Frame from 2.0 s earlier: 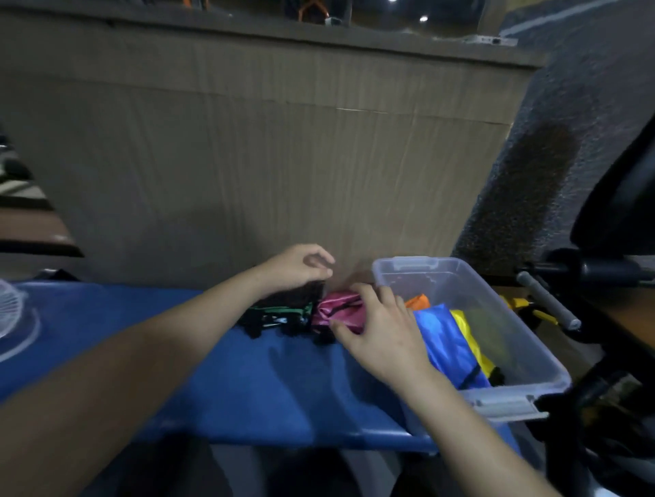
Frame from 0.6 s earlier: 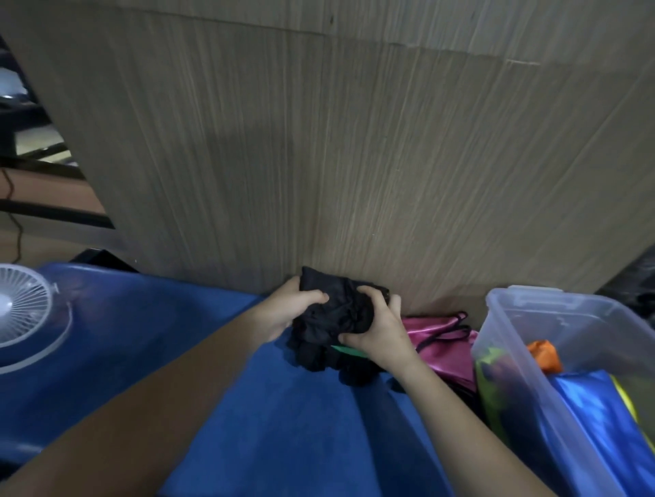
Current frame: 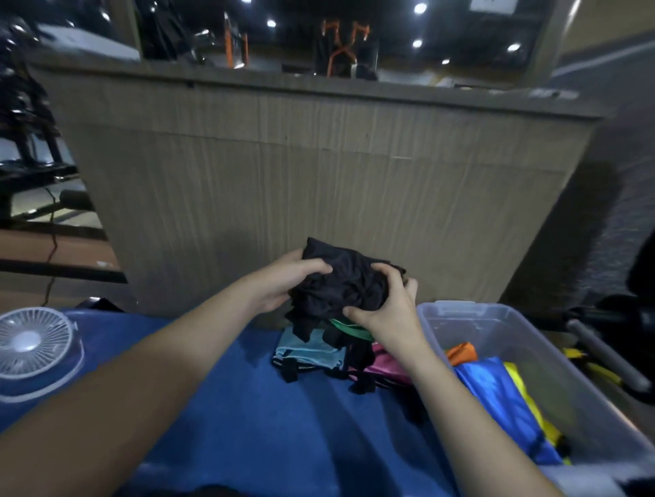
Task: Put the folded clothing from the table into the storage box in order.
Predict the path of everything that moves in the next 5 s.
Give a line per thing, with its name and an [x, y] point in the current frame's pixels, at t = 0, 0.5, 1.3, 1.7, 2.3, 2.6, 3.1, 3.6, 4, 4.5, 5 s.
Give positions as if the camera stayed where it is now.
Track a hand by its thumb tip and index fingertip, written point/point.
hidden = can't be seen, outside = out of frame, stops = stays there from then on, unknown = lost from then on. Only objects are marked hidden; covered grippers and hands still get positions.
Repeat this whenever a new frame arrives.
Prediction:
black and green folded clothing: [341, 287] [505, 306] [504, 363] [494, 381] [517, 404] stops
light blue satin clothing: [310, 350] [310, 350] [310, 350] [310, 350] [310, 350] [306, 343] [302, 366] [313, 376] [426, 316] [529, 391] [548, 411]
left hand: [334, 269]/[340, 261] [517, 289]/[516, 279] [527, 347]/[526, 314] [485, 345]/[489, 319] [282, 334]/[283, 327] [287, 339]/[287, 330] [283, 372]/[293, 355] [295, 381]/[308, 360] [407, 323]/[416, 300] [517, 376]/[541, 361] [447, 362]/[460, 347]
right hand: [345, 311]/[368, 268] [530, 345]/[571, 299] [553, 406]/[588, 361] [502, 385]/[525, 342] [332, 370]/[345, 345] [309, 361]/[320, 337] [304, 384]/[319, 348] [325, 402]/[330, 367] [445, 349]/[460, 308] [574, 411]/[604, 377] [477, 381]/[493, 338]

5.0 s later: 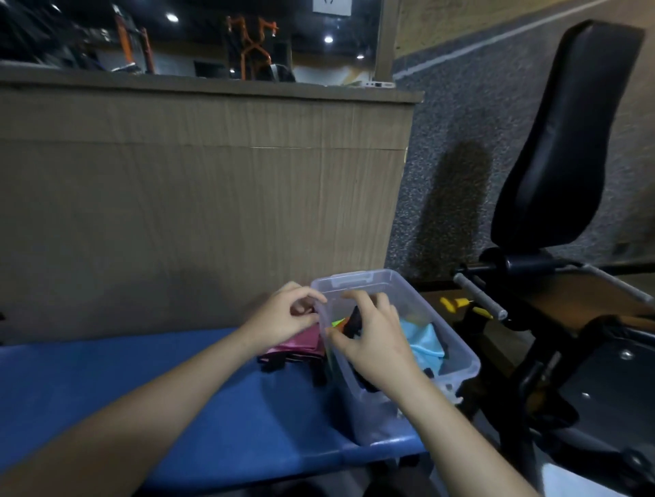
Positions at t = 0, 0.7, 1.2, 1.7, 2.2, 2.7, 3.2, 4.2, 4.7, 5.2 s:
pink satin clothing: [297, 343] [297, 343] [286, 343] [265, 390] [258, 406] [253, 388] [340, 276] [355, 300] [343, 285] [343, 285]
left hand: [316, 322]/[325, 307] [251, 331]/[253, 322] [272, 346]/[265, 341] [231, 396]/[238, 378] [216, 412]/[232, 389] [214, 386]/[233, 363] [306, 273]/[321, 254] [347, 292]/[353, 285] [389, 344]/[396, 331] outside
right hand: [326, 329]/[340, 292] [270, 351]/[286, 324] [277, 354]/[289, 335] [261, 396]/[282, 358] [246, 445]/[261, 400] [256, 422]/[259, 392] [355, 306]/[358, 274] [382, 304]/[378, 279] [430, 361]/[422, 325] outside

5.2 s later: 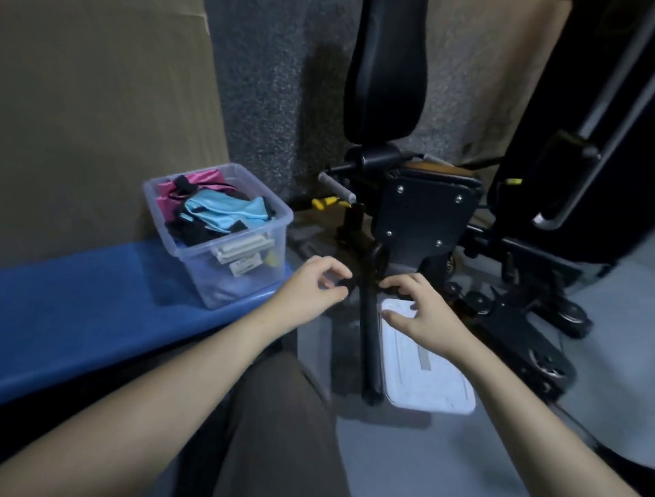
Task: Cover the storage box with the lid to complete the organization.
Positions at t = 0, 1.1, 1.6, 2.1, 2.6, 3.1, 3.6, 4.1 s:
white plastic lid: [426, 361] [418, 366] [439, 381] [409, 355] [339, 273] [249, 226] [248, 223] [242, 230]
clear plastic storage box: [220, 236] [220, 236] [220, 236] [220, 236] [220, 236] [220, 236] [220, 236] [221, 276]
left hand: [346, 292]/[351, 280] [406, 378]/[413, 361] [412, 359]/[405, 331] [363, 318]/[346, 285] [253, 240]/[246, 212] [121, 179]/[118, 166] [158, 178]/[153, 177] [149, 194]/[145, 193]
right hand: [384, 315]/[380, 290] [462, 392]/[471, 372] [517, 408]/[502, 379] [518, 386]/[499, 350] [430, 283]/[421, 259] [301, 213]/[282, 193] [283, 197]/[265, 191] [281, 207]/[264, 198]

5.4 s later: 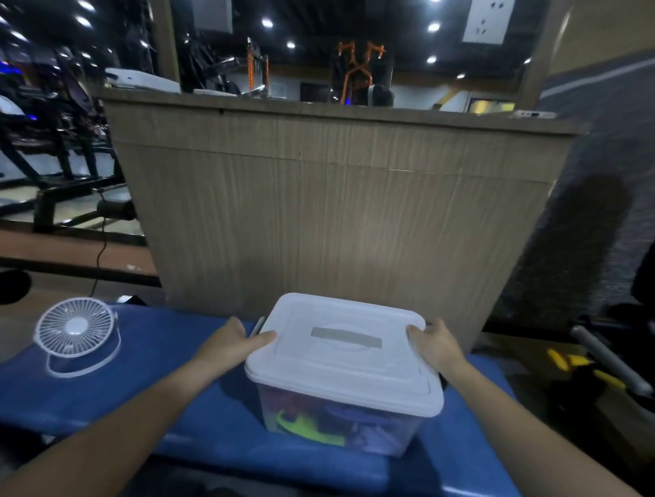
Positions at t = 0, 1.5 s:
left hand: [277, 333]/[247, 340] [274, 328]/[263, 332]
right hand: [407, 326]/[418, 330] [428, 361]/[424, 356]

